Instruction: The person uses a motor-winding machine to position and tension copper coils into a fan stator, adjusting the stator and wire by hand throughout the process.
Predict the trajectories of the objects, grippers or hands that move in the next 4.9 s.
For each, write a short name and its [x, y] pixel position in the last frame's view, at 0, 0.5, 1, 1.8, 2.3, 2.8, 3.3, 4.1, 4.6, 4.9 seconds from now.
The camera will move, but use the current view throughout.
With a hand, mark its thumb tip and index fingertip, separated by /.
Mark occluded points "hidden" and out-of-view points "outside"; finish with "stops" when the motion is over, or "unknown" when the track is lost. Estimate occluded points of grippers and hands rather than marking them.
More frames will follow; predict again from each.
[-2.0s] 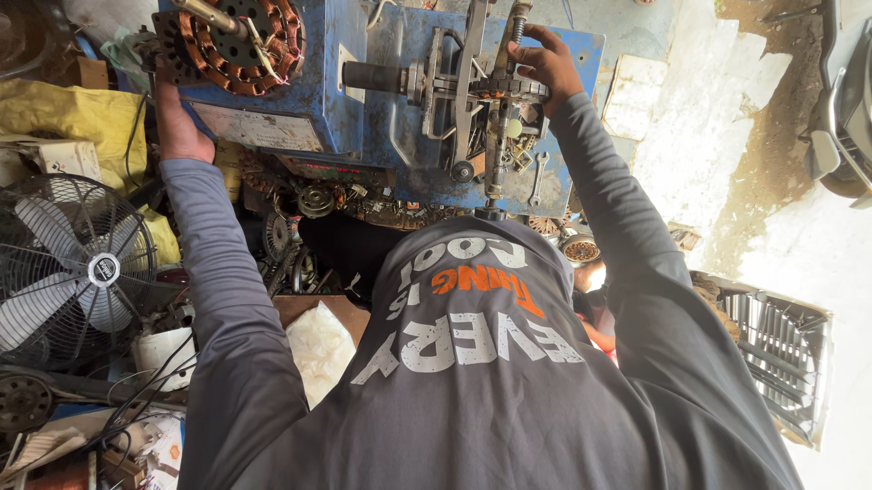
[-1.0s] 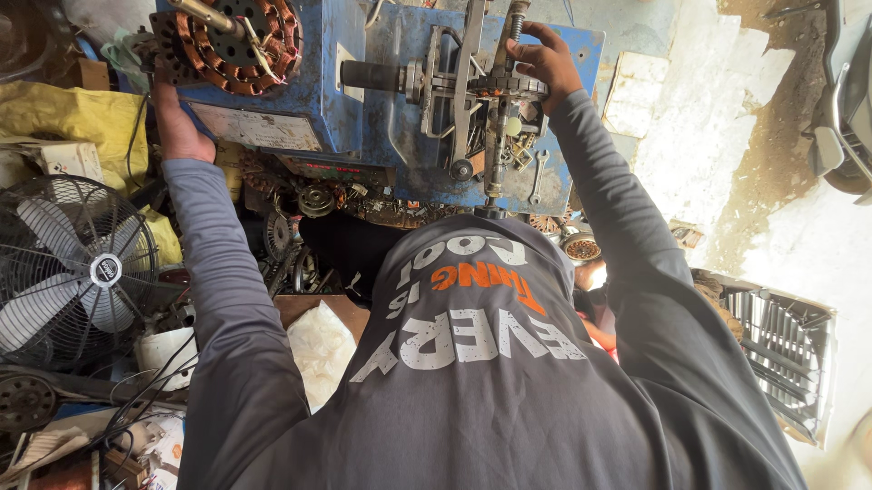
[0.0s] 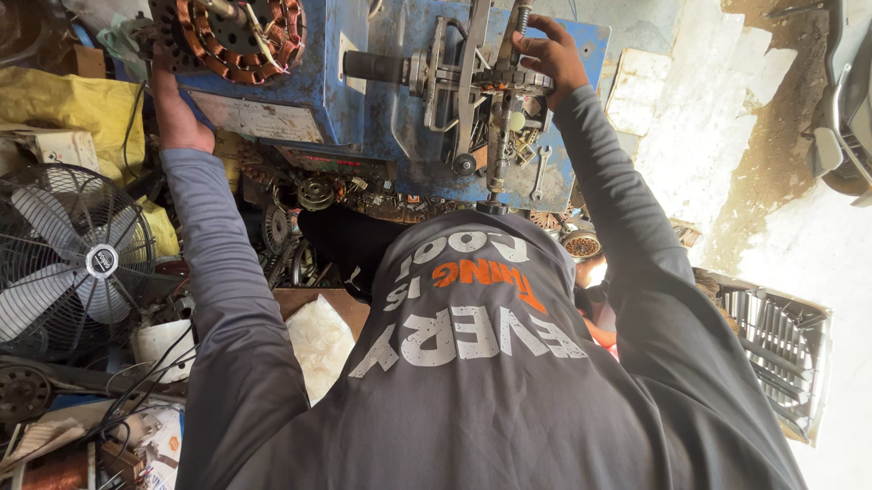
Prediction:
left hand: [157, 62]/[171, 35] [160, 64]/[171, 36] [157, 58]/[170, 35] [155, 54]/[171, 33] [155, 54]/[175, 36] [156, 56]/[172, 34] [156, 55]/[172, 33] [145, 54]/[160, 36] [496, 173]/[496, 156] [572, 112]/[571, 63]
right hand: [516, 39]/[523, 18] [519, 37]/[526, 16] [518, 34]/[527, 14] [517, 32]/[523, 15] [515, 32]/[522, 16] [515, 33]/[522, 15] [515, 32]/[522, 15] [556, 50]/[571, 39] [503, 102]/[538, 86] [513, 87]/[545, 78]

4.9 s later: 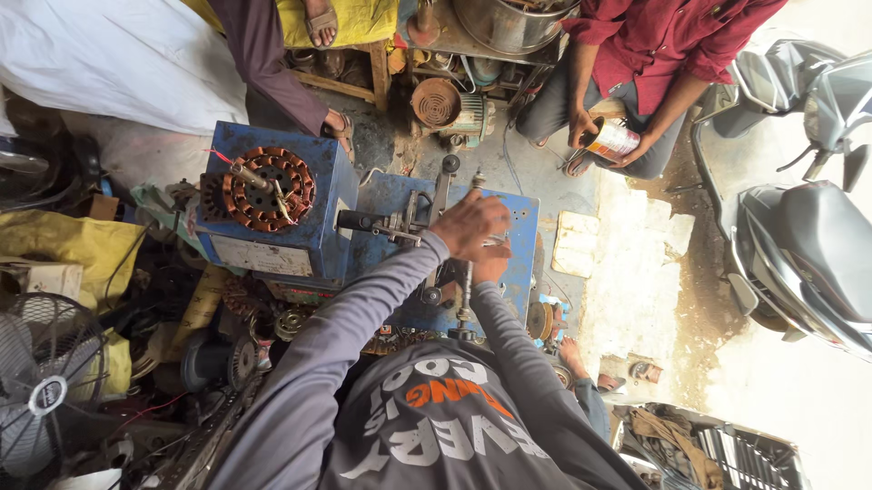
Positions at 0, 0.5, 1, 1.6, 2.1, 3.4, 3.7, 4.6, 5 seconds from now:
fan stator with partial copper winding: [474, 237] [474, 245] [481, 251] [490, 254] [490, 253] [503, 250] [494, 247] [478, 248] [482, 245]
left hand: [514, 254]/[510, 222] [455, 261]/[456, 234] [445, 252]/[453, 243] [488, 232]/[490, 229] [484, 238]/[485, 235] [485, 198]/[476, 201] [485, 193]/[477, 194] [483, 191]/[491, 173] [449, 214]/[450, 203]
right hand: [474, 236]/[498, 230] [475, 257]/[490, 239] [510, 259]/[511, 246] [521, 262]/[522, 256] [491, 264]/[488, 263] [500, 253]/[507, 251] [500, 254]/[511, 246] [479, 250]/[471, 242] [514, 206]/[497, 211]

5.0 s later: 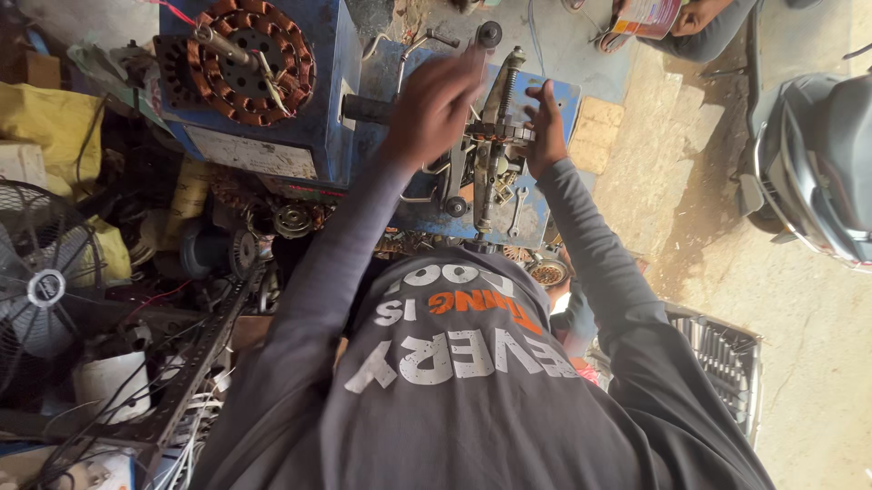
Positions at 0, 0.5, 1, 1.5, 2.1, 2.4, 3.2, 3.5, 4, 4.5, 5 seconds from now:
left hand: [475, 94]/[478, 79] [96, 89]/[105, 61] [105, 81]/[110, 60] [98, 81]/[110, 57] [119, 86]/[131, 92] [129, 126]/[126, 113] [178, 175]/[138, 179] [350, 210]/[358, 208] [344, 197]/[358, 196] [351, 198]/[359, 194] [349, 202]/[357, 199]
right hand: [549, 84]/[524, 90] [533, 84]/[510, 98] [486, 148]/[485, 129] [477, 137]/[478, 125] [473, 135]/[478, 114] [592, 99]/[580, 89] [517, 86]/[520, 83] [504, 90]/[504, 87] [496, 91]/[499, 81] stops

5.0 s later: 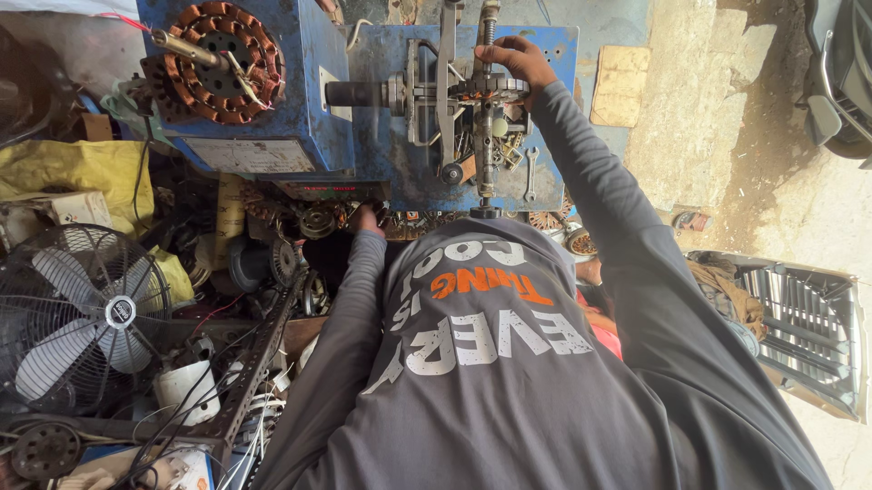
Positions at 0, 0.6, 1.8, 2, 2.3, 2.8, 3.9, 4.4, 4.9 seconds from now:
left hand: [368, 198]/[375, 194] [316, 197]/[327, 192] [155, 114]/[172, 96] [156, 116]/[165, 96] [157, 116]/[162, 95] stops

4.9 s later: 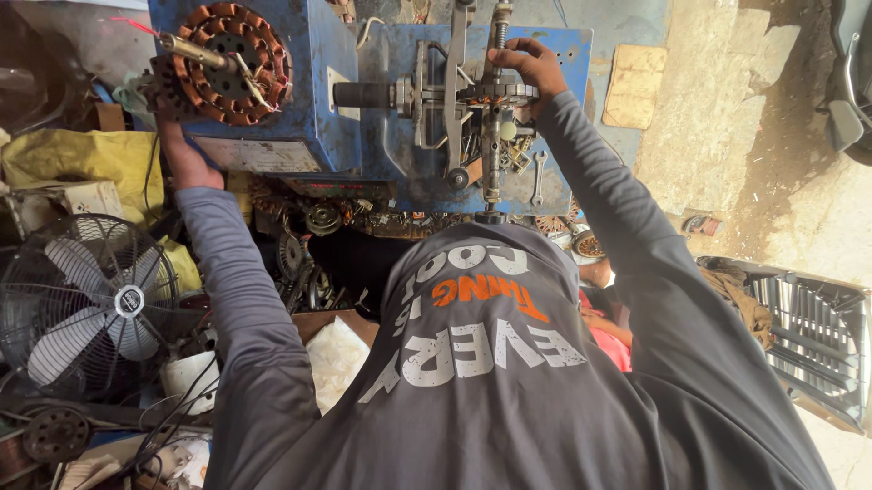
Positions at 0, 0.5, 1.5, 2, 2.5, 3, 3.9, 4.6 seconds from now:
fan stator with partial copper winding: [499, 94] [499, 94] [499, 94] [497, 97] [496, 103] [495, 111] stops
left hand: [162, 108]/[169, 83] [162, 108]/[167, 85] [163, 109]/[172, 86] [161, 111]/[170, 87] [161, 111]/[178, 95] [166, 115]/[181, 99] stops
right hand: [498, 55]/[507, 45] [496, 56]/[506, 48] [496, 58]/[500, 44] [493, 59]/[497, 45] [494, 61]/[498, 47] [493, 72]/[500, 56] stops

